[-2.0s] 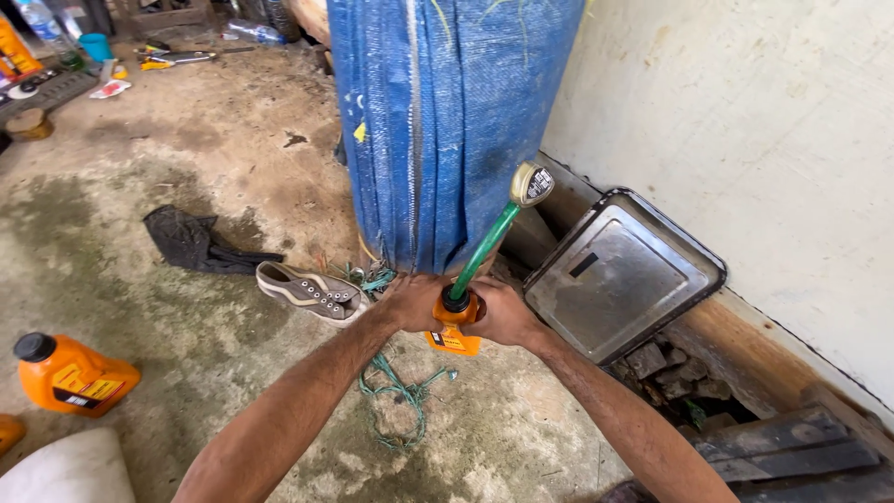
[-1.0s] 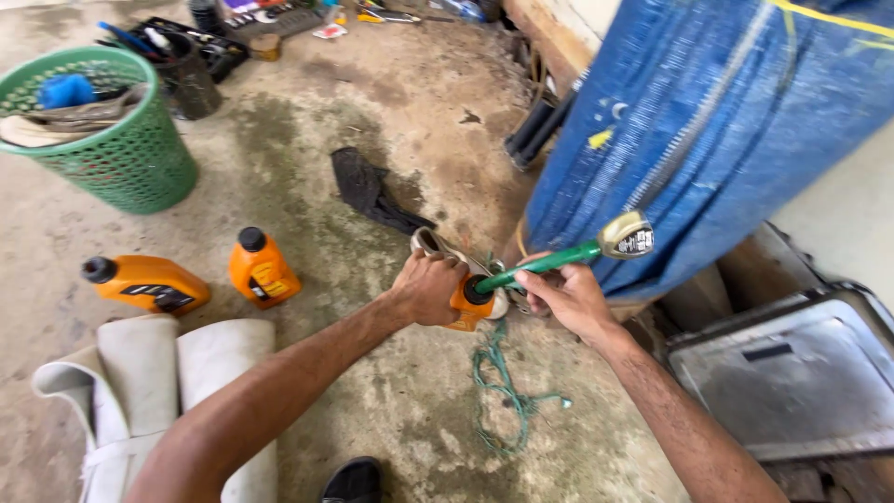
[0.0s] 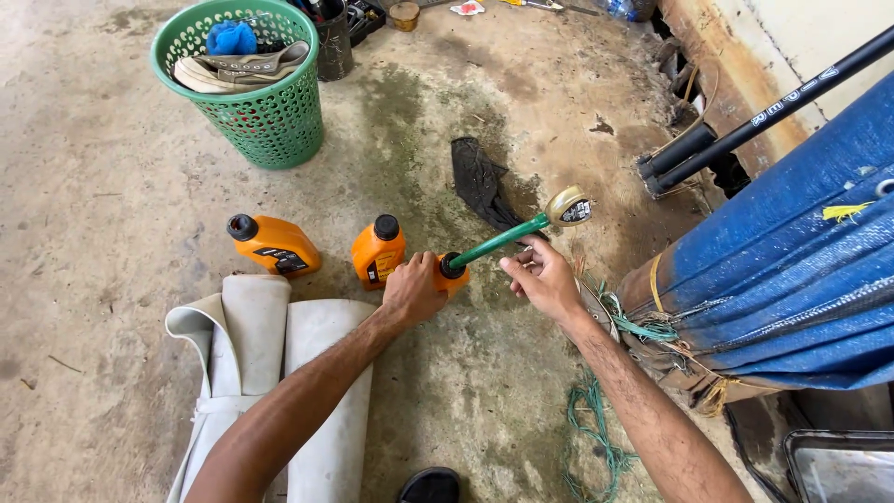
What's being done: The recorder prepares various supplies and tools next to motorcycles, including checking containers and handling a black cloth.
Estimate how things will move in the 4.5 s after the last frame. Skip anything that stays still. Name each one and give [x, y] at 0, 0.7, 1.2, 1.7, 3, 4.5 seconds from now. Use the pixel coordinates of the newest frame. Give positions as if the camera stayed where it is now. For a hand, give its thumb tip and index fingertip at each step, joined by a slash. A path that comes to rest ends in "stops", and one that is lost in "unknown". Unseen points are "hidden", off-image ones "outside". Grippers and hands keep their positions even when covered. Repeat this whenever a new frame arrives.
orange oil bottle with green hose funnel: [448, 275] [443, 278] [439, 274] [434, 295] stops
rectangular metal tray: [844, 469] [844, 469] [844, 469] [844, 469] [844, 469] outside
left hand: [444, 292]/[431, 264] [440, 286]/[423, 259] [443, 287]/[422, 253] [437, 295]/[419, 257] outside outside
right hand: [505, 263]/[515, 239] [487, 283]/[491, 249] [497, 292]/[502, 258] [543, 297]/[545, 269] outside outside

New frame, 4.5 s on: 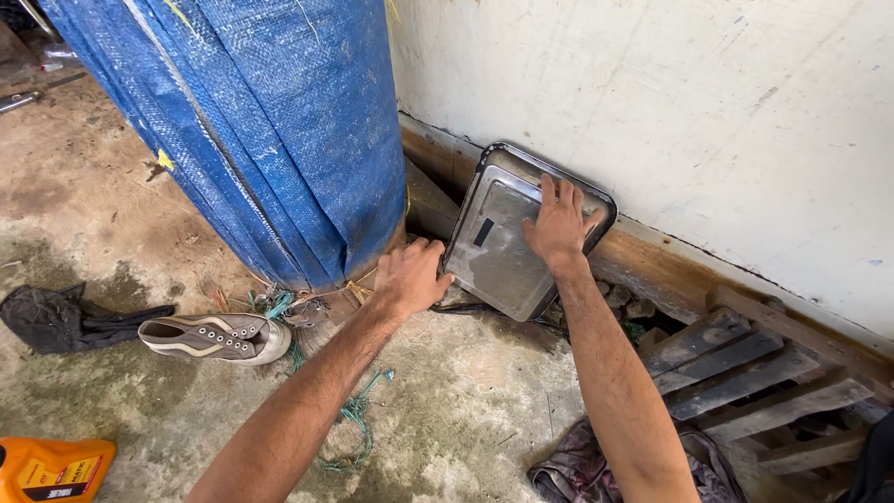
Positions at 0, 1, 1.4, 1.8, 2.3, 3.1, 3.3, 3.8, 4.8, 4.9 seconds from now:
rectangular metal tray: [520, 235] [502, 266] [474, 285] [468, 305] [458, 318] [461, 319] [462, 321] [466, 326] stops
left hand: [450, 280]/[435, 251] [447, 292]/[435, 270] [440, 267]/[426, 279] [442, 273]/[420, 288] [421, 294]/[424, 301] [427, 306]/[385, 298] [430, 314]/[387, 302] [422, 329]/[398, 311] [396, 343]/[392, 304] [395, 347]/[389, 299]
right hand: [529, 227]/[549, 178] [522, 226]/[522, 222] [490, 260]/[493, 264] [459, 299]/[488, 291] [468, 280]/[483, 277] [486, 278]/[493, 273] [489, 271]/[495, 263] [482, 266]/[478, 248] [507, 284]/[503, 278] [506, 285]/[502, 278]

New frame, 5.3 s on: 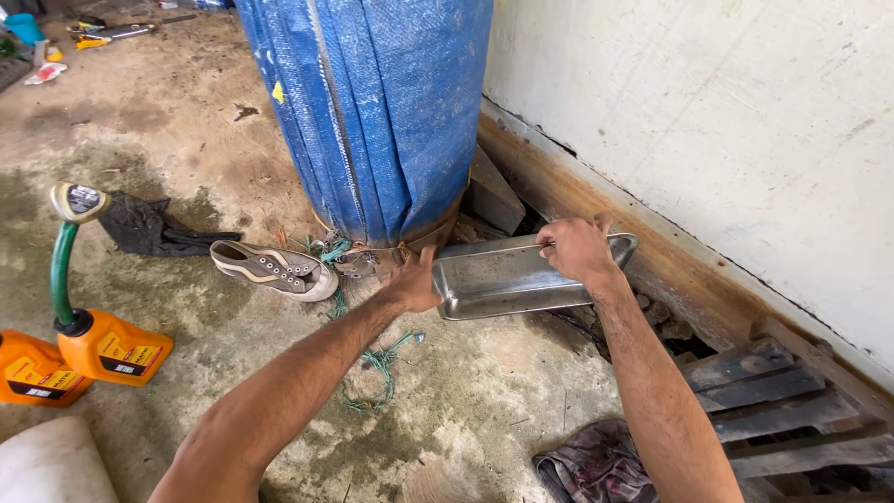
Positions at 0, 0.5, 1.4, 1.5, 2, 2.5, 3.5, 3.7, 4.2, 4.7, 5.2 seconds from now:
rectangular metal tray: [522, 277] [486, 277] [288, 283] [259, 282] [85, 267] outside outside outside outside outside outside
left hand: [443, 304]/[430, 245] [443, 284]/[439, 222] [242, 265]/[240, 226] [216, 264]/[215, 223] [30, 249]/[45, 199] outside outside outside outside outside outside
right hand: [543, 255]/[543, 251] [508, 248]/[503, 242] [308, 240]/[301, 230] [281, 238]/[273, 229] [96, 212]/[77, 197] outside outside outside outside outside outside

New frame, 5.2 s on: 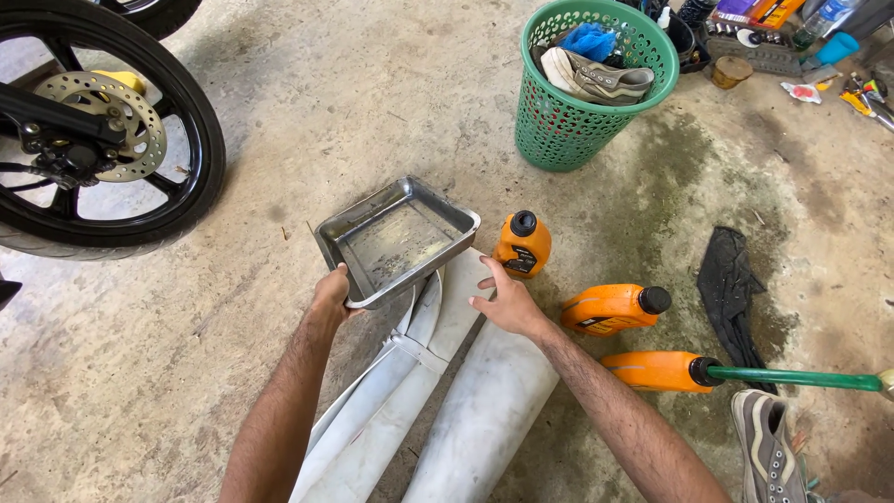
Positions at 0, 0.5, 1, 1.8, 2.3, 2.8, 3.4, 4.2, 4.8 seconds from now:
rectangular metal tray: [395, 240] [387, 239] [385, 239] [370, 253] [370, 253] [370, 253] hidden hidden hidden
left hand: [343, 264]/[356, 275] [341, 268]/[353, 281] [338, 268]/[340, 283] [474, 295]/[470, 264] [699, 406]/[672, 385] outside outside outside outside
right hand: [470, 301]/[485, 257] [475, 305]/[487, 257] [481, 310]/[492, 261] [572, 358]/[582, 299] [774, 469]/[791, 420] outside outside outside outside

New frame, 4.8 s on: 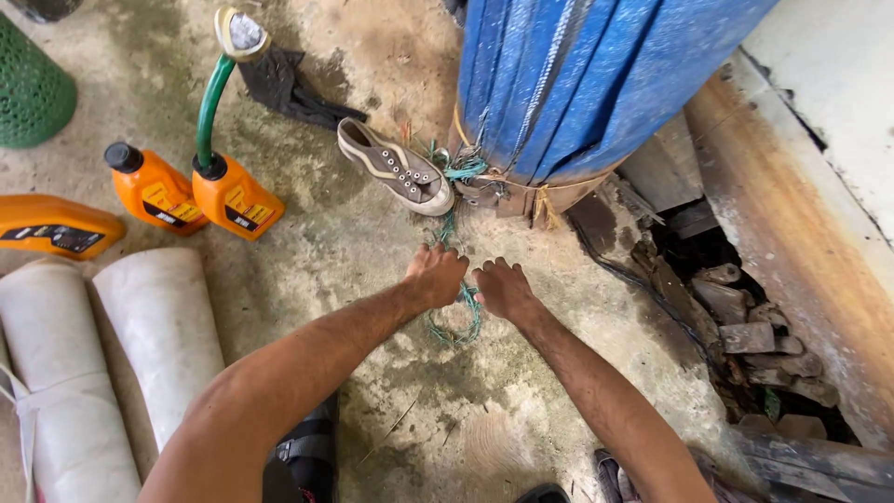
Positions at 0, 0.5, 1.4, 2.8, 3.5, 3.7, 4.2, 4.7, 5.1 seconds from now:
tangled green rope: [455, 310] [455, 310] [471, 283] [502, 212] [497, 215] [497, 214] [502, 221] [497, 222] [493, 222]
left hand: [451, 284]/[456, 264] [422, 296]/[429, 286] [461, 316]/[471, 252] [488, 263]/[480, 264] [495, 272]/[500, 257] [481, 233]/[484, 213] [474, 206]/[458, 156] [479, 204]/[462, 180] [480, 203]/[480, 204]
right hand: [479, 300]/[481, 281] [468, 300]/[471, 292] [479, 294]/[486, 288] [525, 219]/[533, 216] [495, 215]/[502, 202] [502, 217]/[507, 204] [506, 218]/[510, 192] [497, 220]/[499, 209] [495, 220]/[495, 207]

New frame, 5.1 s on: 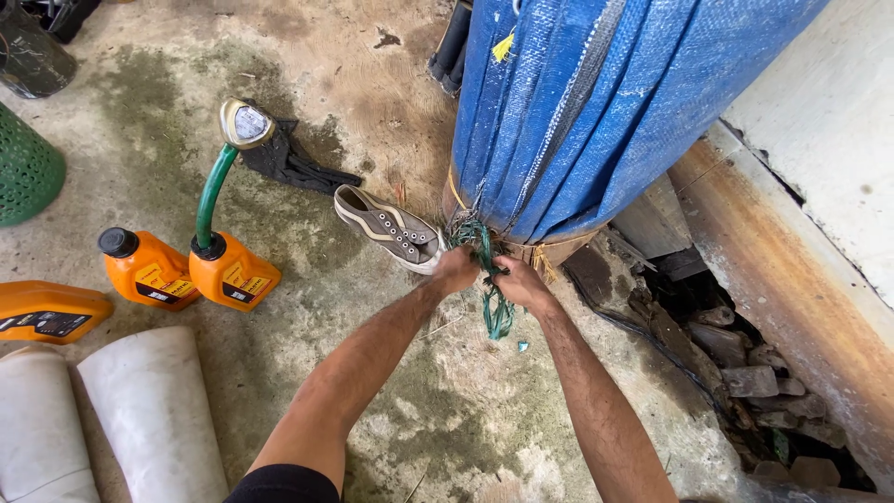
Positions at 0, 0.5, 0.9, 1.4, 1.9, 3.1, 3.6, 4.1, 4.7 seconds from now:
tangled green rope: [490, 279] [486, 273] [487, 256] [472, 254] [462, 243] [472, 268] [462, 255] [450, 262] [444, 263]
left hand: [476, 262]/[475, 262] [485, 242]/[478, 246] [469, 230]/[475, 231] [481, 249]/[474, 250] [474, 254]/[473, 248] [480, 266]/[475, 266] [443, 265]/[444, 260] [456, 262]/[446, 270] [454, 259]/[430, 272]
right hand: [494, 280]/[491, 266] [486, 276]/[489, 262] [483, 257]/[487, 241] [494, 244]/[485, 224] [501, 259]/[481, 240] [487, 248]/[479, 255] [508, 261]/[490, 239] [505, 252]/[486, 246] [506, 253]/[489, 249]

